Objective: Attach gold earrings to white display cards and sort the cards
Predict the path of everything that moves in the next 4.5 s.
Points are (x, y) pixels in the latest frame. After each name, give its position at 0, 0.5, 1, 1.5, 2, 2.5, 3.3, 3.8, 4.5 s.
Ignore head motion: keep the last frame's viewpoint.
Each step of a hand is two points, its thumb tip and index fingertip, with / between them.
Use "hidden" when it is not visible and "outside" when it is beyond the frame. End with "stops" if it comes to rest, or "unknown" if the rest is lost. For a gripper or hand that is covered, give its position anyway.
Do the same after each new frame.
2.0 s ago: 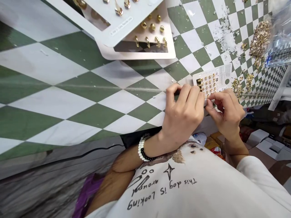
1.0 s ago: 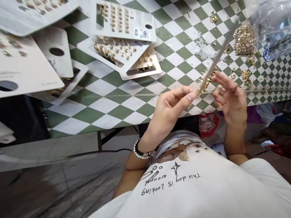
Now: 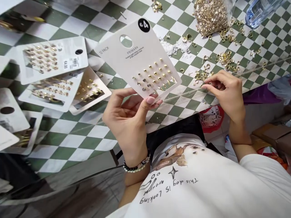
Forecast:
white earring display card: (140, 61) (141, 64) (145, 68) (154, 62) (160, 61) (165, 76) (166, 92) stops
small gold hoop earring: hidden hidden (197, 92) (177, 95) (172, 95) hidden hidden hidden hidden
left hand: (155, 94)/(137, 94) (158, 94)/(140, 95) (158, 96)/(146, 95) (174, 98)/(158, 101) (170, 101)/(161, 97) (158, 108)/(160, 104) (157, 113)/(161, 112) stops
right hand: (203, 85)/(204, 85) (203, 88)/(205, 87) (199, 91)/(199, 90) (180, 96)/(179, 97) (176, 96)/(174, 101) (166, 103)/(167, 106) (176, 28)/(173, 21) (158, 19)/(157, 17) (160, 16)/(161, 8)

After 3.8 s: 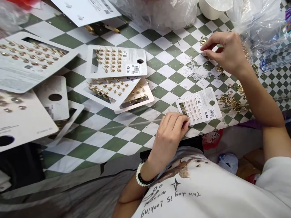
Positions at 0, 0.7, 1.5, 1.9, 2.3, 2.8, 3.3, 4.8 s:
right hand: (201, 52)/(201, 51) (205, 52)/(208, 47) (206, 45)/(207, 41) (214, 45)/(210, 45) (213, 49)/(208, 47) (213, 50)/(214, 48) (198, 121)/(194, 124) (201, 54)/(208, 48)

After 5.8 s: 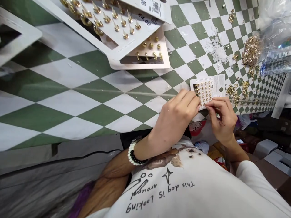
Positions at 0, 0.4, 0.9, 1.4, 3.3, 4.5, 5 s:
white earring display card: (148, 6) (148, 6) (148, 6) (148, 6) (148, 6) hidden (240, 66)
left hand: (197, 103)/(196, 107) (197, 104)/(196, 107) (196, 103)/(196, 107) (197, 104)/(195, 107) (166, 97)/(168, 84) unknown

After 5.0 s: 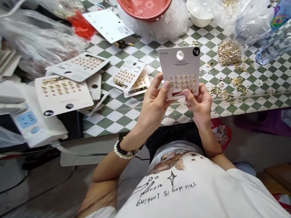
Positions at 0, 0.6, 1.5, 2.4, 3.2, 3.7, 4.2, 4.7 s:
white earring display card: (180, 73) (185, 76) (176, 75) (176, 75) (175, 74) stops
left hand: (170, 80)/(171, 76) (186, 94)/(173, 79) (179, 92)/(166, 88) (178, 93)/(166, 87) (179, 93)/(166, 88) (178, 94)/(165, 88) stops
right hand: (183, 90)/(189, 91) (219, 87)/(220, 81) (219, 82)/(219, 81) (217, 94)/(214, 94) (215, 95)/(214, 97) (216, 91)/(214, 93) (218, 95)/(216, 95) (229, 95)/(225, 93)

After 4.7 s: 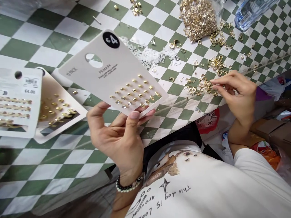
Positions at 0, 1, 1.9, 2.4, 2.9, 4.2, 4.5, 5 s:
white earring display card: (116, 76) (117, 76) (140, 104) stops
small gold hoop earring: hidden hidden hidden hidden (203, 110) (198, 110) stops
left hand: (139, 110)/(109, 108) (140, 111)/(112, 105) (128, 116)/(122, 107) (169, 107)/(177, 102) (198, 114)/(204, 115) (194, 111)/(196, 113) (191, 113)/(195, 114) (194, 111)/(195, 113)
right hand: (212, 86)/(207, 84) (213, 83)/(212, 84) (202, 75)/(200, 77) (206, 76)/(210, 76) (205, 114)/(205, 115) (200, 111)/(217, 116) (200, 111)/(213, 118) (200, 107)/(200, 111)

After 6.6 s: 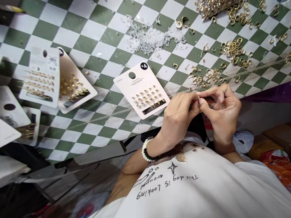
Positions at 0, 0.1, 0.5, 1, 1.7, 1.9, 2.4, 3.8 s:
small gold hoop earring: hidden hidden (223, 66) (214, 76) (203, 89) (201, 90) (201, 91) (197, 88)
left hand: (196, 102)/(197, 104) (196, 102)/(198, 104) (191, 98)/(195, 101) (205, 86)/(217, 78) (203, 91)/(203, 93) (201, 90)/(202, 91) (207, 88)/(201, 92) (194, 90)/(195, 93)
right hand: (197, 101)/(215, 106) (198, 100)/(214, 106) (226, 66)/(226, 63) (215, 77)/(219, 73) (202, 93)/(204, 87) (203, 92)/(201, 89) (201, 95)/(197, 89) (198, 93)/(200, 93)

